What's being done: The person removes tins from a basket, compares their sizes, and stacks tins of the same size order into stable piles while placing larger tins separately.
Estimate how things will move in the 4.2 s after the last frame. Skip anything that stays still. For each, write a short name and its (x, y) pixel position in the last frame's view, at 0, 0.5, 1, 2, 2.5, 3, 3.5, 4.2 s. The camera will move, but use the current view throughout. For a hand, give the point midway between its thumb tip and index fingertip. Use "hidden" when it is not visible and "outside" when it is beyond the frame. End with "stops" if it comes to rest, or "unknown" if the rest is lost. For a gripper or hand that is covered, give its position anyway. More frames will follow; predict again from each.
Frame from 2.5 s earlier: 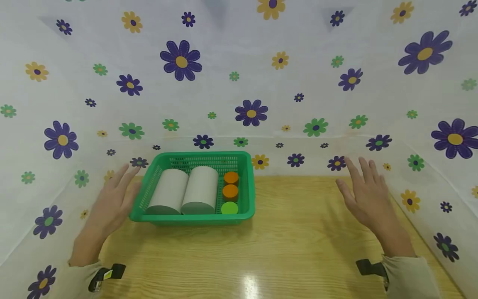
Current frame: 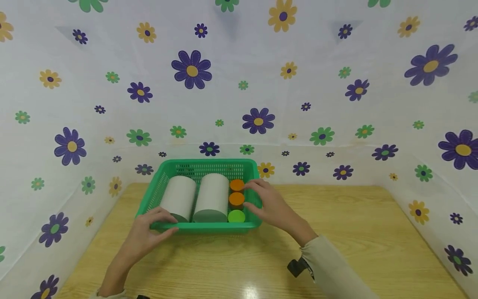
small orange round tin: (237, 200) (237, 200) (235, 199) (234, 200) (231, 198) (236, 194) (259, 186) (294, 184)
right hand: (244, 196) (233, 200) (232, 200) (235, 204) (229, 200) (232, 194) (253, 183) (291, 181)

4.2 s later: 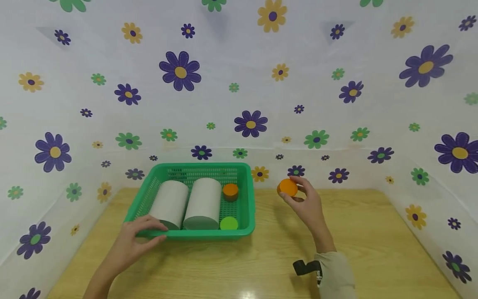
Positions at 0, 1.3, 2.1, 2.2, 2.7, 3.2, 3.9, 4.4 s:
small orange round tin: (288, 189) (281, 201) stops
right hand: (285, 185) (281, 197) (281, 197) (282, 195) (277, 190) (268, 192) (234, 211) (228, 218)

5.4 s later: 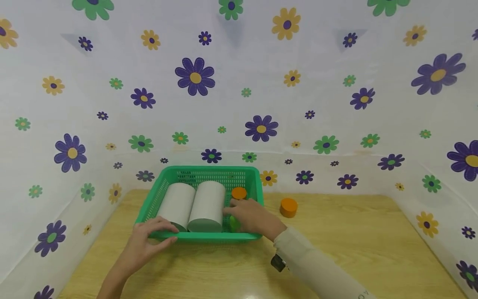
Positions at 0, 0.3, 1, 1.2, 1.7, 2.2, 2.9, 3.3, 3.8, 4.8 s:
small green round tin: (235, 223) (235, 223) (236, 219) (237, 216) (240, 211) (246, 210) (264, 202) (280, 196) (296, 192) (299, 195)
right hand: (231, 220) (233, 223) (234, 218) (235, 215) (237, 212) (240, 210) (260, 200) (275, 194) (292, 189) (296, 192)

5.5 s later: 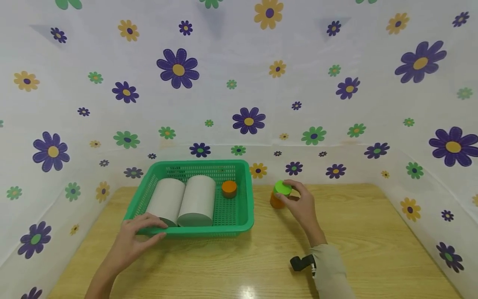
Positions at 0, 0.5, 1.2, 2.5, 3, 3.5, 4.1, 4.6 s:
right hand: (281, 188) (278, 189) (278, 189) (276, 182) (255, 183) (234, 184) (228, 187) (225, 188)

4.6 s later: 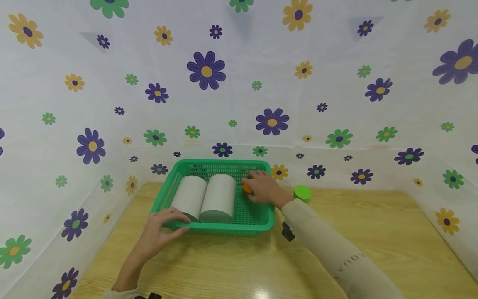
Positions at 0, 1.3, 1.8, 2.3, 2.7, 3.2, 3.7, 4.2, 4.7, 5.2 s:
small orange round tin: (248, 189) (247, 190) (246, 189) (248, 186) (251, 186) (259, 187) (270, 188) (279, 188) (288, 186) (299, 182)
right hand: (245, 188) (245, 191) (243, 189) (245, 187) (247, 187) (255, 187) (263, 187) (272, 188) (282, 184) (293, 182)

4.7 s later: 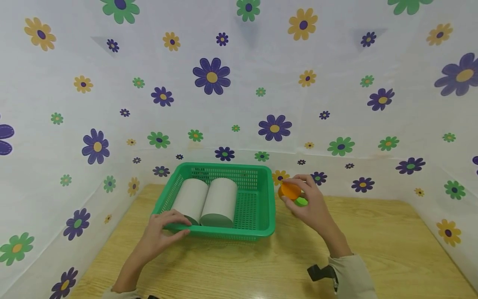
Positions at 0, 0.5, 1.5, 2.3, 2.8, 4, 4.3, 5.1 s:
small orange round tin: (290, 191) (300, 188) (310, 186) (308, 190) (307, 191) stops
right hand: (284, 190) (295, 187) (307, 184) (305, 187) (304, 189) (305, 189) (305, 185) (289, 188)

